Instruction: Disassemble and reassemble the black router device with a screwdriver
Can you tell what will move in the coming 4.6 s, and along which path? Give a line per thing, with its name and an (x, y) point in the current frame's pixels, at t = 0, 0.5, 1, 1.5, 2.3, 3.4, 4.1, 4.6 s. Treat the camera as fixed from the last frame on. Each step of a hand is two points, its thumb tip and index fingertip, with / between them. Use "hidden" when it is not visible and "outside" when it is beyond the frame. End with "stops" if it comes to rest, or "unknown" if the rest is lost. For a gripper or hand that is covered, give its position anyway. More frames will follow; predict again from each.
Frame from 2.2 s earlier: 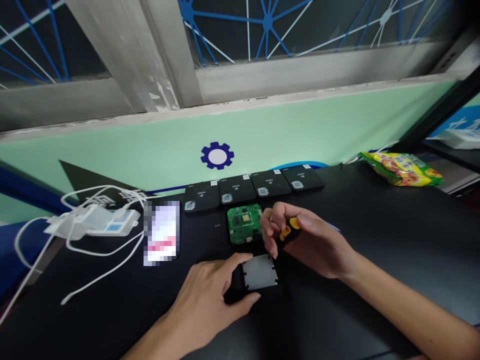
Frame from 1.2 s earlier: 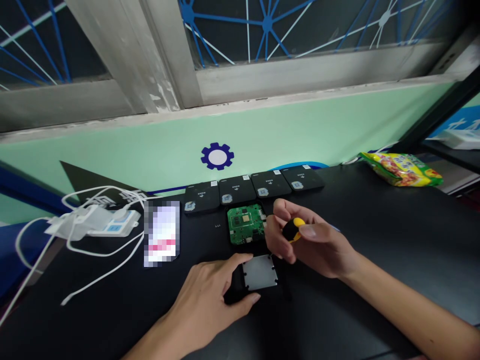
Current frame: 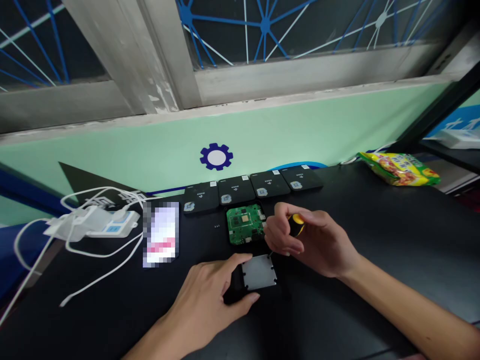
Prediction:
black and yellow screwdriver: (289, 232) (286, 236) (286, 235) (283, 238) (286, 238) (286, 241) (286, 232) (286, 232)
left hand: (250, 295)/(252, 260) (250, 293)/(252, 260) (250, 293)/(252, 260) (250, 294)/(253, 261) (251, 294)/(252, 260) (231, 255)/(247, 257) (237, 261)/(247, 244) (237, 255)/(238, 242)
right hand: (300, 213)/(293, 238) (295, 231)/(287, 235) (294, 216)/(290, 246) (293, 227)/(287, 248) (295, 235)/(290, 248) (295, 245)/(287, 240) (296, 224)/(282, 244) (278, 225)/(271, 238)

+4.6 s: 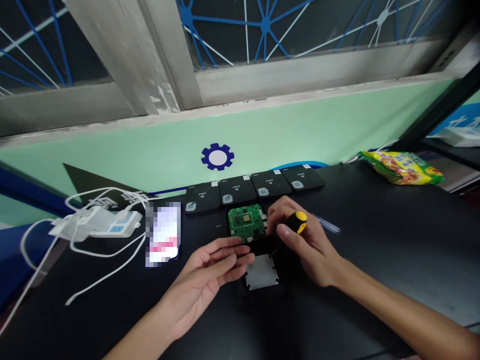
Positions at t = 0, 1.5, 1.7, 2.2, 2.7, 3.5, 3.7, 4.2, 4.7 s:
black and yellow screwdriver: (288, 231) (277, 256) (277, 257) (285, 234) (280, 228) (280, 240) (286, 245) (294, 239) (298, 240)
left hand: (239, 254)/(240, 241) (240, 254)/(242, 252) (240, 253)/(242, 251) (238, 248)/(244, 248) (242, 253)/(243, 264) (240, 269)/(252, 254) (239, 258)/(250, 249) (241, 257)/(244, 261) (244, 256)/(239, 252)
right hand: (280, 224)/(272, 237) (266, 264)/(262, 261) (265, 265)/(263, 262) (281, 227)/(277, 236) (272, 224)/(279, 223) (286, 228)/(288, 224) (292, 227)/(290, 222) (302, 206)/(298, 229) (304, 221)/(298, 251)

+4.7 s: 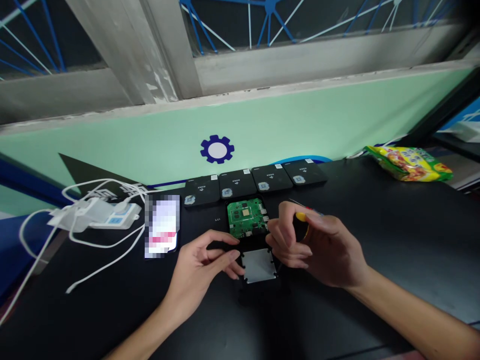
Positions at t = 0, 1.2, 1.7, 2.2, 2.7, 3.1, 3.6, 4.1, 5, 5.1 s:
black and yellow screwdriver: (296, 235) (291, 257) (293, 252) (300, 256) (298, 256) (297, 255) (297, 258) (297, 254) (305, 251) (303, 247)
left hand: (241, 251)/(236, 246) (224, 242)/(236, 242) (227, 255)/(249, 251) stops
right hand: (304, 216)/(296, 247) (304, 250)/(292, 264) (311, 252)/(288, 252) (305, 239)/(307, 289) (309, 250)/(298, 266) (313, 254)/(293, 264) (311, 244)/(289, 275) (316, 251)/(303, 276) (313, 287)/(301, 251) (316, 273)/(303, 257)

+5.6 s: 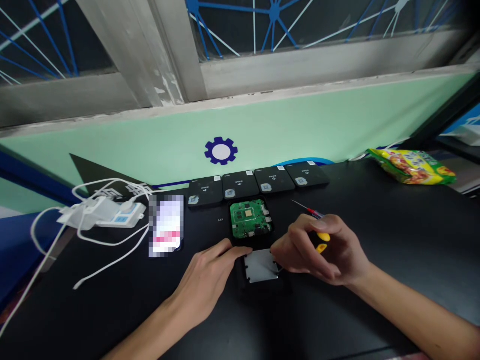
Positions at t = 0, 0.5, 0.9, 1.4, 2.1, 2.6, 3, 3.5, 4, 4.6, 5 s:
left hand: (232, 257)/(252, 251) (232, 256)/(252, 250) (233, 256)/(254, 250) (248, 285)/(275, 287) (243, 282)/(279, 284) (258, 297)/(284, 295) (261, 299)/(286, 300) (254, 288)/(279, 288) (257, 291)/(284, 296) (244, 278)/(277, 277) (244, 277)/(275, 276)
right hand: (308, 219)/(341, 283) (311, 229)/(333, 274) (312, 233)/(318, 267) (315, 241)/(310, 265) (313, 241)/(309, 272) (323, 266)/(303, 254) (318, 255)/(302, 267) (309, 240)/(321, 285) (319, 252)/(310, 271) (323, 256)/(304, 253) (328, 265)/(304, 256)

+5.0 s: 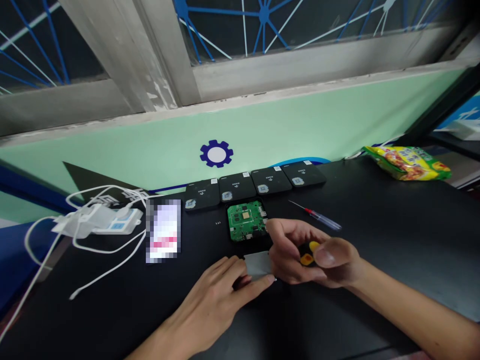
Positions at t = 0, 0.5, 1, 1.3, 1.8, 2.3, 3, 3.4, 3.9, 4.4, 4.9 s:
black and yellow screwdriver: (304, 256) (302, 254) (303, 264) (306, 265) (302, 260) (302, 263) (299, 256) (300, 261) (305, 267) (301, 257) (300, 263)
right hand: (321, 270)/(299, 261) (308, 242)/(322, 284) (331, 283)/(309, 274) (336, 304)/(301, 260) (302, 239)/(314, 288) (325, 278)/(302, 274) (301, 243)/(310, 282) (316, 266)/(308, 282) (331, 296)/(305, 268) (309, 253)/(304, 280) (318, 274)/(317, 293)

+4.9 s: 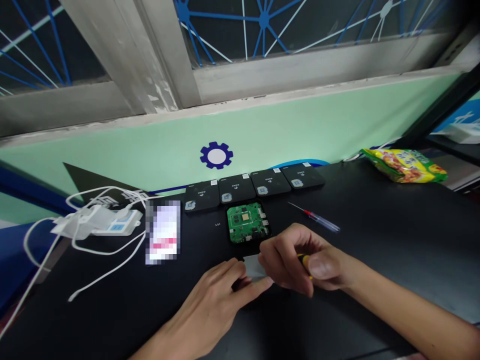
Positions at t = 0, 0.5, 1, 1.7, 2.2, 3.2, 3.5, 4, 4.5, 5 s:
right hand: (317, 275)/(316, 294) (321, 294)/(302, 278) (316, 298)/(293, 260) (315, 279)/(300, 280) (318, 289)/(294, 260) (316, 279)/(304, 279) (313, 276)/(300, 269) (309, 257)/(300, 277) (313, 271)/(305, 282) (314, 272)/(292, 259)

